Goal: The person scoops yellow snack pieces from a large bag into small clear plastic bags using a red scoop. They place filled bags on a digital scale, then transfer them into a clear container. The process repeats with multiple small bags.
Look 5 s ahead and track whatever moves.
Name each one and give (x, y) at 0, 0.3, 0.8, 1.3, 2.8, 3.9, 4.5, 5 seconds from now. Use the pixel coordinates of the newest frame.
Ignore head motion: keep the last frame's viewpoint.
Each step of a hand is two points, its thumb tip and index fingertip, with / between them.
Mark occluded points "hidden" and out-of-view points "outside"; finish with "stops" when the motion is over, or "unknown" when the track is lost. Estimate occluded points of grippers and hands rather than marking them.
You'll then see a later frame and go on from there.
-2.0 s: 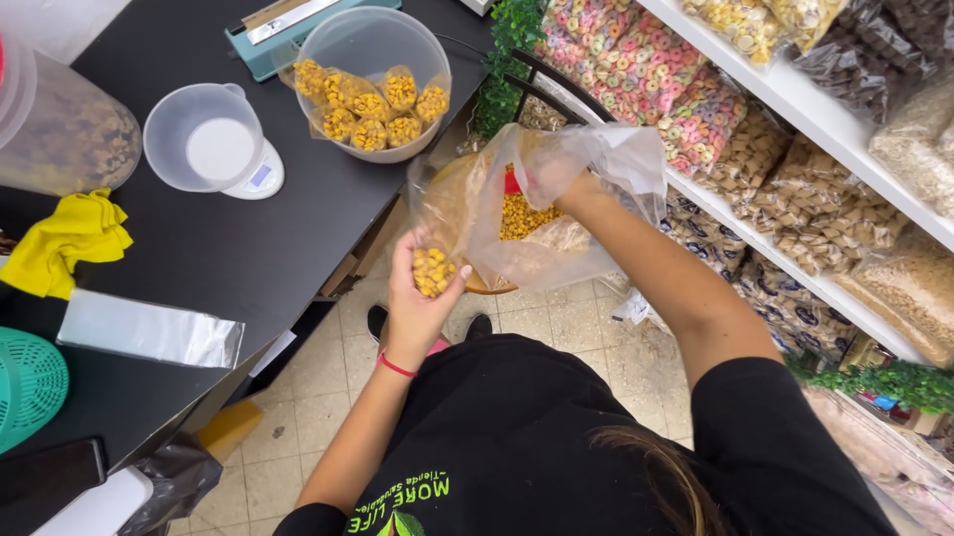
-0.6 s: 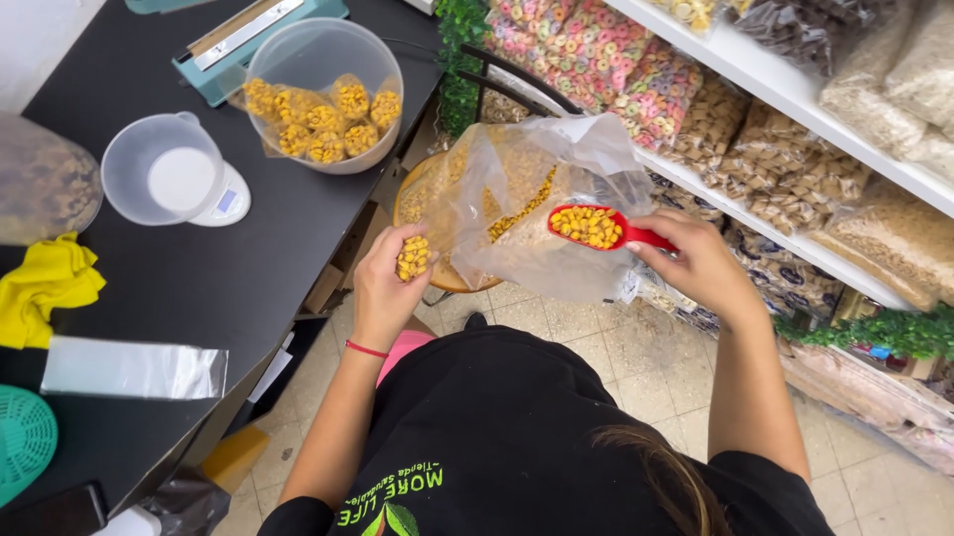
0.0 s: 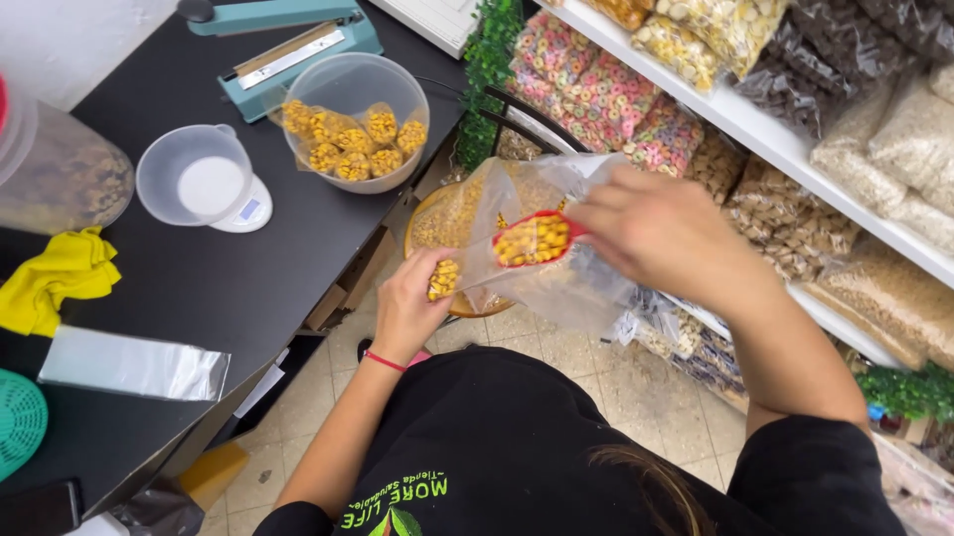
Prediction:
red plastic scoop: (543, 237) (465, 253) (614, 232) (501, 219) (596, 264) (512, 209) (558, 218) (516, 244)
small clear bag of yellow snacks: (443, 277) (443, 275) (424, 266) (435, 276) (438, 269) (450, 264) (438, 269) (430, 275)
left hand: (436, 291)/(456, 255) (457, 289)/(444, 250) (450, 276)/(426, 245) (458, 288)/(437, 254) (449, 286)/(438, 253) (461, 290)/(446, 253) (466, 289)/(439, 251) (454, 291)/(432, 262)
right hand: (582, 233)/(569, 221) (490, 223)/(509, 231) (667, 220)/(647, 224) (520, 217)/(522, 209) (620, 280)/(614, 260) (547, 203)/(555, 185) (587, 212)/(585, 212) (511, 242)/(518, 234)

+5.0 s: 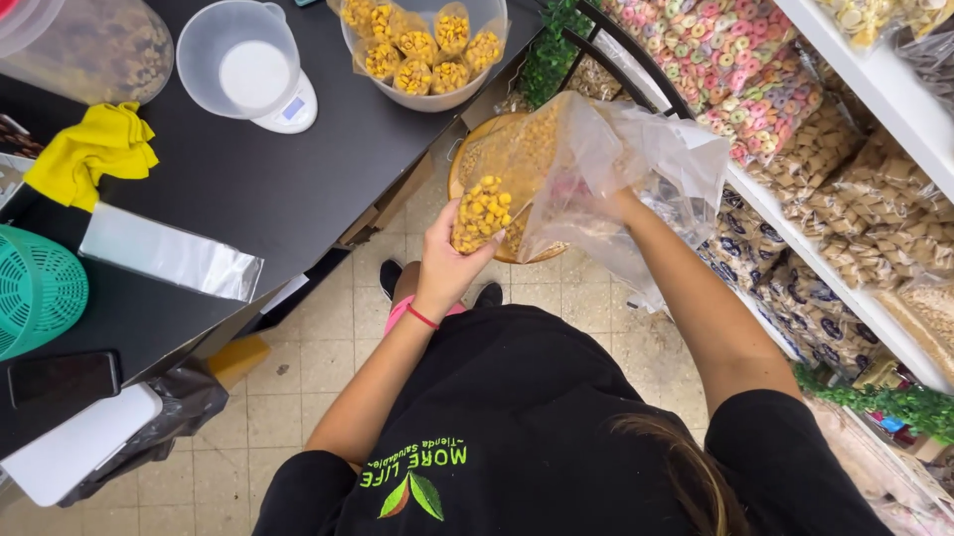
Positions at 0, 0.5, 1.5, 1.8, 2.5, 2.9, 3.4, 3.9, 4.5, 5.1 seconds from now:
red plastic scoop: (566, 189) (598, 200) (683, 195) (575, 197) (739, 205) (526, 216) (494, 200) (416, 181) (377, 152) (353, 130)
small clear bag of yellow snacks: (481, 213) (485, 200) (528, 211) (522, 212) (485, 166) (416, 163) (359, 164) (299, 146) (220, 108) (178, 88)
left hand: (504, 235)/(486, 198) (509, 224)/(490, 186) (517, 235)/(519, 194) (516, 239)/(516, 199) (524, 208)/(497, 164) (485, 177)/(453, 136) (429, 162)/(390, 126) (364, 142)/(322, 112) (285, 104)/(238, 71) (249, 93)/(195, 49)
right hand: (563, 187)/(571, 178) (600, 214)/(599, 199) (749, 222)/(732, 183) (654, 201)/(601, 180) (662, 240)/(645, 227) (490, 238)/(471, 232) (452, 221)/(439, 217) (388, 216)/(393, 222) (331, 200)/(331, 192) (309, 162)/(273, 123)

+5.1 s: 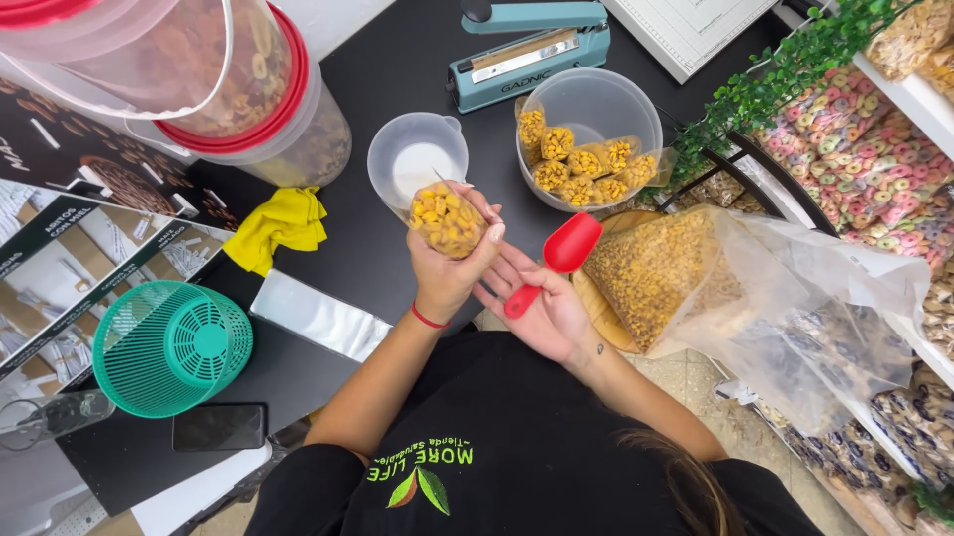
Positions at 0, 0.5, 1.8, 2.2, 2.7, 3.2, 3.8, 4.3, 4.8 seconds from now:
red plastic scoop: (563, 250) (546, 251) (497, 158) (534, 232) (512, 291) (876, 346) (711, 273) (677, 263) (794, 328)
small clear bag of yellow snacks: (446, 219) (449, 227) (414, 158) stops
left hand: (502, 225)/(468, 190) (493, 227)/(460, 190) (381, 127)/(383, 123) (378, 174)/(350, 156) (393, 209)/(379, 200) (590, 314)/(598, 304) (663, 337)/(669, 318) (625, 353)/(626, 333) (643, 315)/(648, 298)
right hand: (521, 275)/(489, 237) (506, 276)/(478, 240) (455, 188)/(456, 168) (494, 259)/(480, 237) (532, 318)/(521, 302) (927, 404)/(913, 376) (746, 305)/(741, 300) (694, 294)/(687, 256) (821, 351)/(812, 331)

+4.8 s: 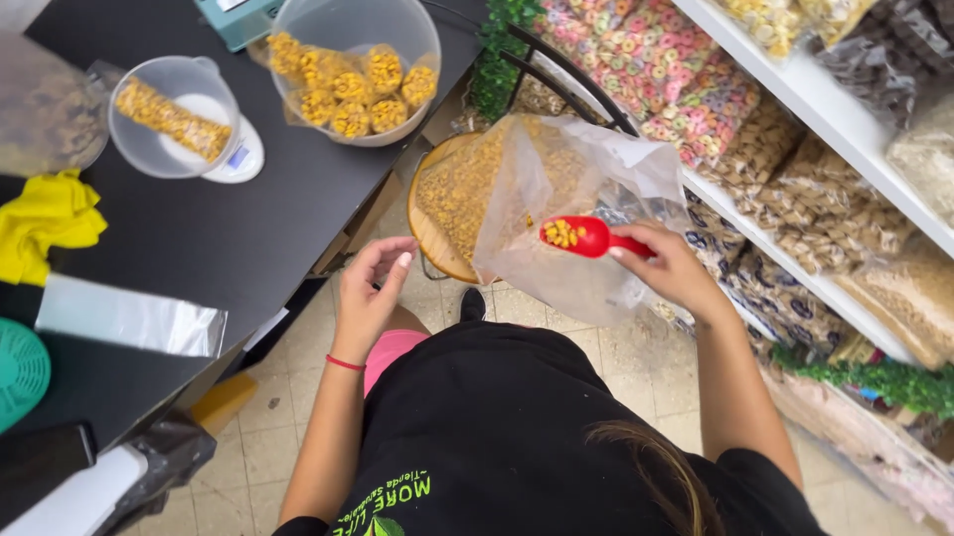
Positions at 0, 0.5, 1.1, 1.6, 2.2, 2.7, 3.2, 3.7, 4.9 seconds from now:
red plastic scoop: (584, 237) (470, 273) (302, 221) (246, 213) (173, 100) (118, 69) (88, 70) (146, 93) (172, 84)
small clear bag of yellow snacks: (171, 119) (171, 119) (198, 129) (159, 115) (167, 120) (175, 120) (185, 121) stops
left hand: (407, 255)/(413, 237) (285, 202)/(287, 185) (116, 112)/(99, 84) (101, 85)/(97, 93) (132, 125)/(130, 136) (128, 124)/(137, 128) (139, 130)/(149, 128) (134, 125)/(144, 124) (140, 124)/(144, 118)
right hand: (608, 255)/(602, 236) (507, 287)/(494, 260) (330, 238)/(335, 215) (274, 227)/(284, 206) (204, 112)/(209, 91) (157, 96)/(157, 77) (128, 87)/(127, 65) (174, 100)/(183, 82) (206, 96)/(206, 80)

